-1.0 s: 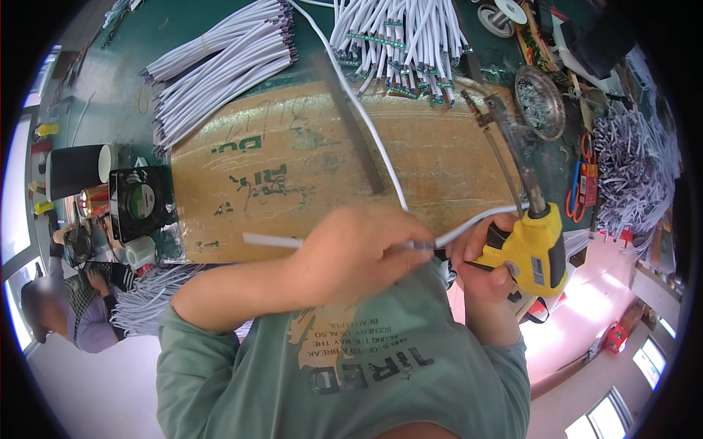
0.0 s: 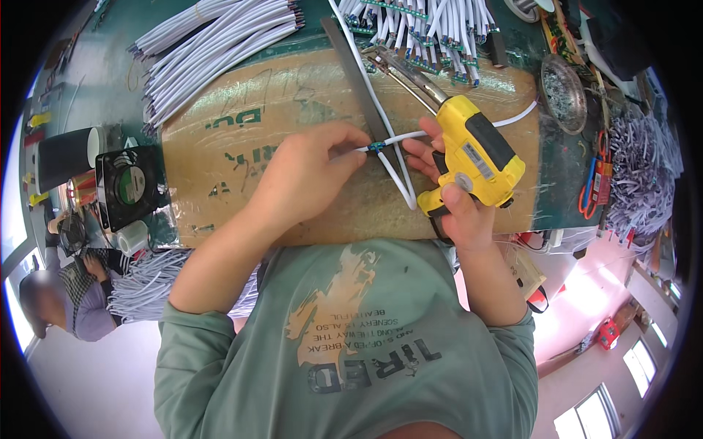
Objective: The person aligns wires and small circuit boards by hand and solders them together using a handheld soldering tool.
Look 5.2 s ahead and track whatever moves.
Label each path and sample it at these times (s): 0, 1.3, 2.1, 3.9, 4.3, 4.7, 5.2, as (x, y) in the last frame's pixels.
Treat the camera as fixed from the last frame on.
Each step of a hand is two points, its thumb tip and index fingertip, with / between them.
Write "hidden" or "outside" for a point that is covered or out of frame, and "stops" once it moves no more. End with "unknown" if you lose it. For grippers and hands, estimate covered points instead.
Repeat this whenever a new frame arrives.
yellow soldering gun: (467, 137) (461, 213) (470, 204) (474, 223) stops
short white cable: (354, 151) (276, 197) (271, 189) (265, 175) stops
left hand: (361, 158)/(359, 145) (374, 151)/(365, 145) stops
right hand: (448, 189)/(437, 136) (446, 281)/(435, 198) (456, 271)/(448, 206) (471, 282)/(458, 228) (474, 283)/(462, 225) stops

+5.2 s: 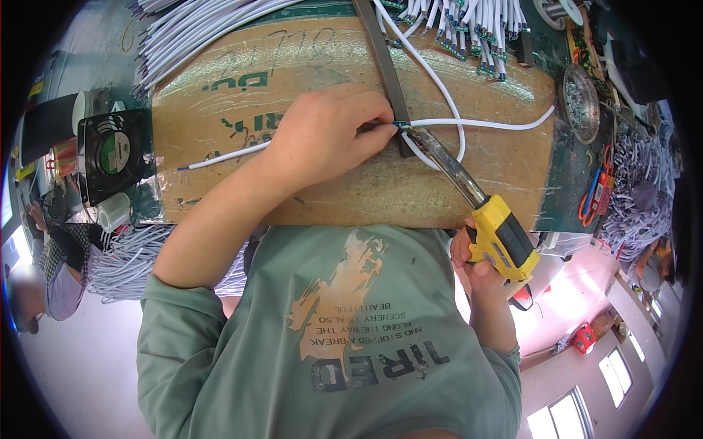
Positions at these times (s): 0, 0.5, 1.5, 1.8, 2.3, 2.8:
yellow soldering gun: (494, 217) (580, 202) (585, 169) stops
short white cable: (266, 145) (262, 147) (266, 156) (265, 163) (261, 195) (472, 242)
white cable assembly with small circuit board: (402, 125) (398, 124) (414, 161) (418, 180) (444, 210) (496, 237)
left hand: (388, 130)/(382, 120) (379, 130)/(375, 122) (388, 166)/(394, 153) (389, 183)/(395, 172) (427, 227)/(431, 207) (444, 227)/(490, 180)
right hand: (481, 276)/(466, 213) (570, 238)/(544, 186) (570, 203)/(569, 195) (575, 210)/(584, 204) (425, 228)/(435, 172) (516, 302)/(537, 259)

